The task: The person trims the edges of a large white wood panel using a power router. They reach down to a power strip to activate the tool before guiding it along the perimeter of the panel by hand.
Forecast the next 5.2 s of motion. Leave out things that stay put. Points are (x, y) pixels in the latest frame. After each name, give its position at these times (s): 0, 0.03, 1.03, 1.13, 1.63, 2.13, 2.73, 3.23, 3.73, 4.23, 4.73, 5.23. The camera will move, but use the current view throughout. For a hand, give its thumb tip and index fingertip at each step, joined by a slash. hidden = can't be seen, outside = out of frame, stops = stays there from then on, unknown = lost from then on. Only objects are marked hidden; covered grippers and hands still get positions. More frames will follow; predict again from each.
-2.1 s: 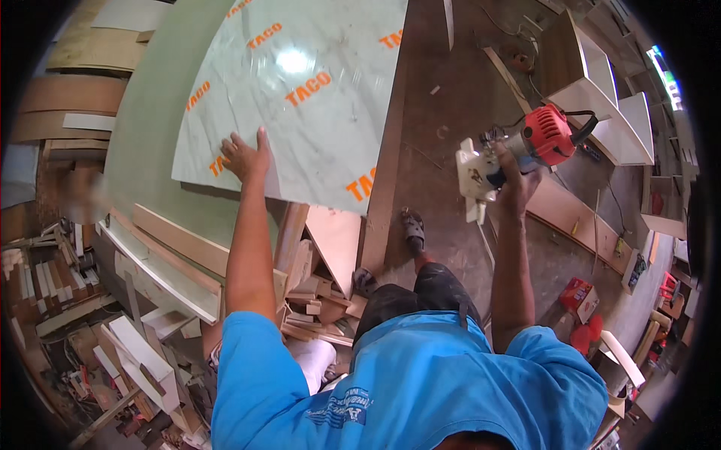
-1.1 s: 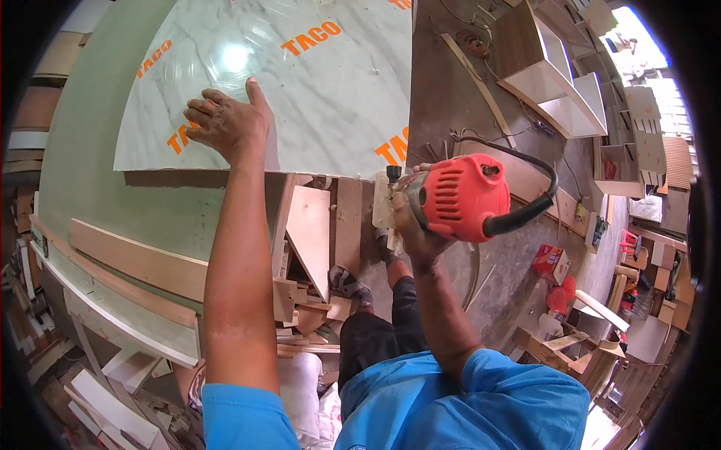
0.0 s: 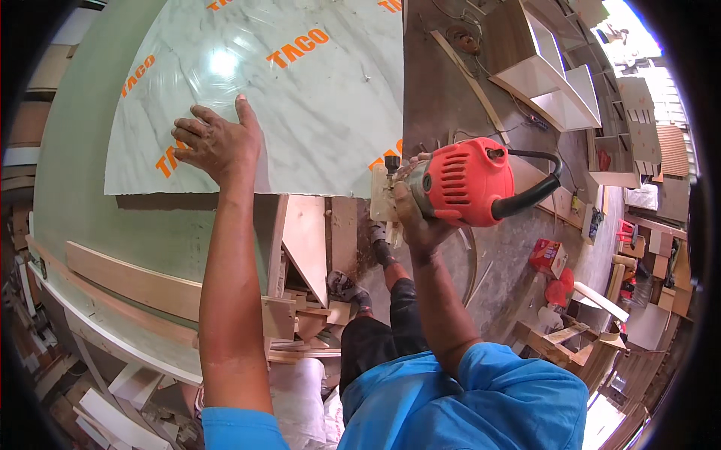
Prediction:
red power router: (448, 187) (448, 185) (451, 120) (449, 114) (447, 84) (443, 56) (435, 21) outside outside outside outside outside
right hand: (395, 189)/(430, 162) (395, 188)/(430, 160) (405, 125)/(439, 108) (404, 119)/(437, 103) (404, 91)/(443, 71) (403, 59)/(446, 45) (400, 22)/(439, 14) outside outside outside outside outside

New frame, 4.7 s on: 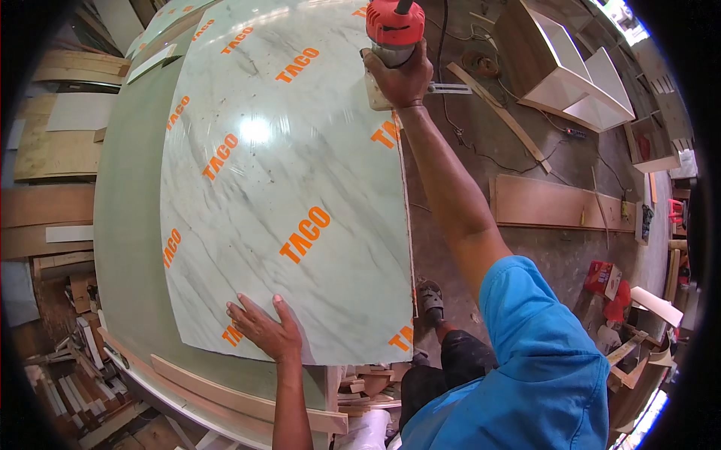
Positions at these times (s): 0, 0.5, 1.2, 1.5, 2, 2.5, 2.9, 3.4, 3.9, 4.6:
red power router: (393, 40) (385, 22) (380, 3) (371, 4) (385, 12) (387, 10) outside outside outside outside
left hand: (276, 299)/(238, 297) (275, 303)/(239, 298) (278, 306)/(242, 299) (276, 304)/(237, 300) (260, 151)/(223, 170) unknown
right hand: (365, 54)/(398, 40) (359, 33)/(392, 21) (361, 12)/outside (348, 21)/(377, 7) (357, 25)/(386, 10) (362, 23)/(385, 6) (361, 5)/outside outside outside outside

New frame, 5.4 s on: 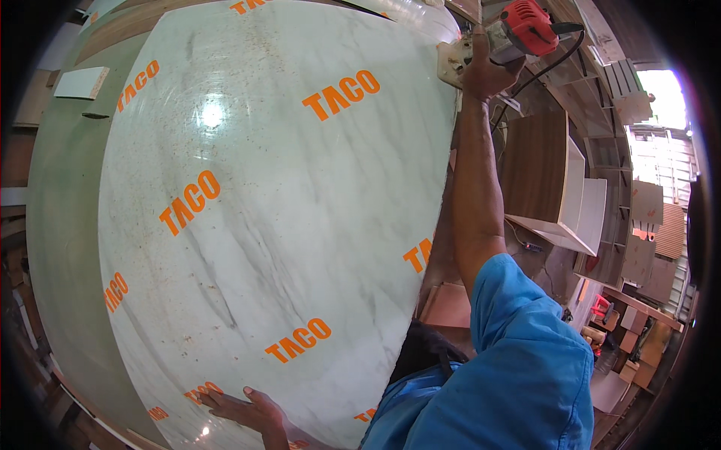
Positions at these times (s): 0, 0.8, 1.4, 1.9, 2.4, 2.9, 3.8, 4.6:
red power router: (507, 38) (506, 24) (505, 20) (558, 142) (588, 271) (599, 286) (594, 297) (589, 388)
large white marble-patterned wood panel: (261, 309) (261, 309) (261, 309) (261, 309) (261, 309) (228, 341) (266, 350) (213, 358)
right hand: (476, 29)/(512, 35) (475, 16)/(506, 21) (476, 12)/(506, 16) (540, 135)/(557, 137) (589, 271)/(589, 261) (597, 290)/(598, 280) (590, 296)/(590, 287) (583, 388)/(589, 377)

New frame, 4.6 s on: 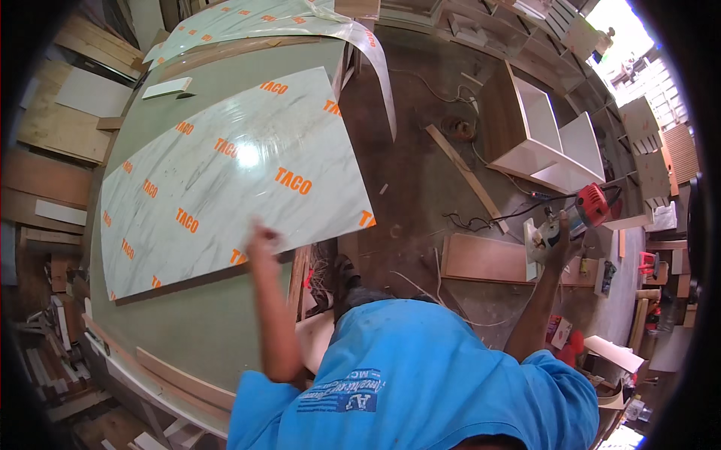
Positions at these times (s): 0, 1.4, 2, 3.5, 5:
red power router: (575, 216) (439, 266) (416, 277) (409, 230) (389, 154)
large white marble-patterned wood panel: (223, 186) (237, 219) (228, 228) stops
left hand: (242, 227)/(253, 239) (332, 257)/(328, 253) (336, 258)/(333, 254) (336, 262)/(329, 254) (340, 266)/(339, 262)
right hand: (560, 212)/(568, 208) (412, 277)/(430, 258) (382, 284)/(402, 267) (380, 240)/(410, 220) (367, 160)/(394, 142)

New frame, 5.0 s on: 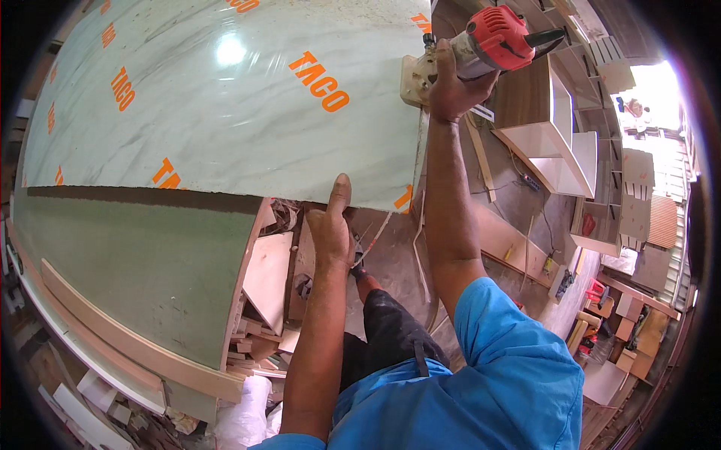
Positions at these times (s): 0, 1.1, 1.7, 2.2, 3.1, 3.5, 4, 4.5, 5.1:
red power router: (477, 51) outside outside outside outside outside outside outside (514, 38)
large white marble-patterned wood panel: (186, 73) (186, 86) (185, 89) (192, 98) (189, 103) (189, 107) (187, 110) (191, 106) (195, 52)
left hand: (344, 180)/(337, 174) (340, 190)/(331, 181) (345, 189)/(331, 182) (348, 197)/(332, 189) (346, 211)/(317, 205) (347, 219)/(318, 214) (345, 223)/(317, 220) (342, 214)/(311, 211) (494, 31)/(478, 12)
right hand: (441, 44)/(488, 41) outside outside outside outside outside outside outside (496, 45)/(518, 32)

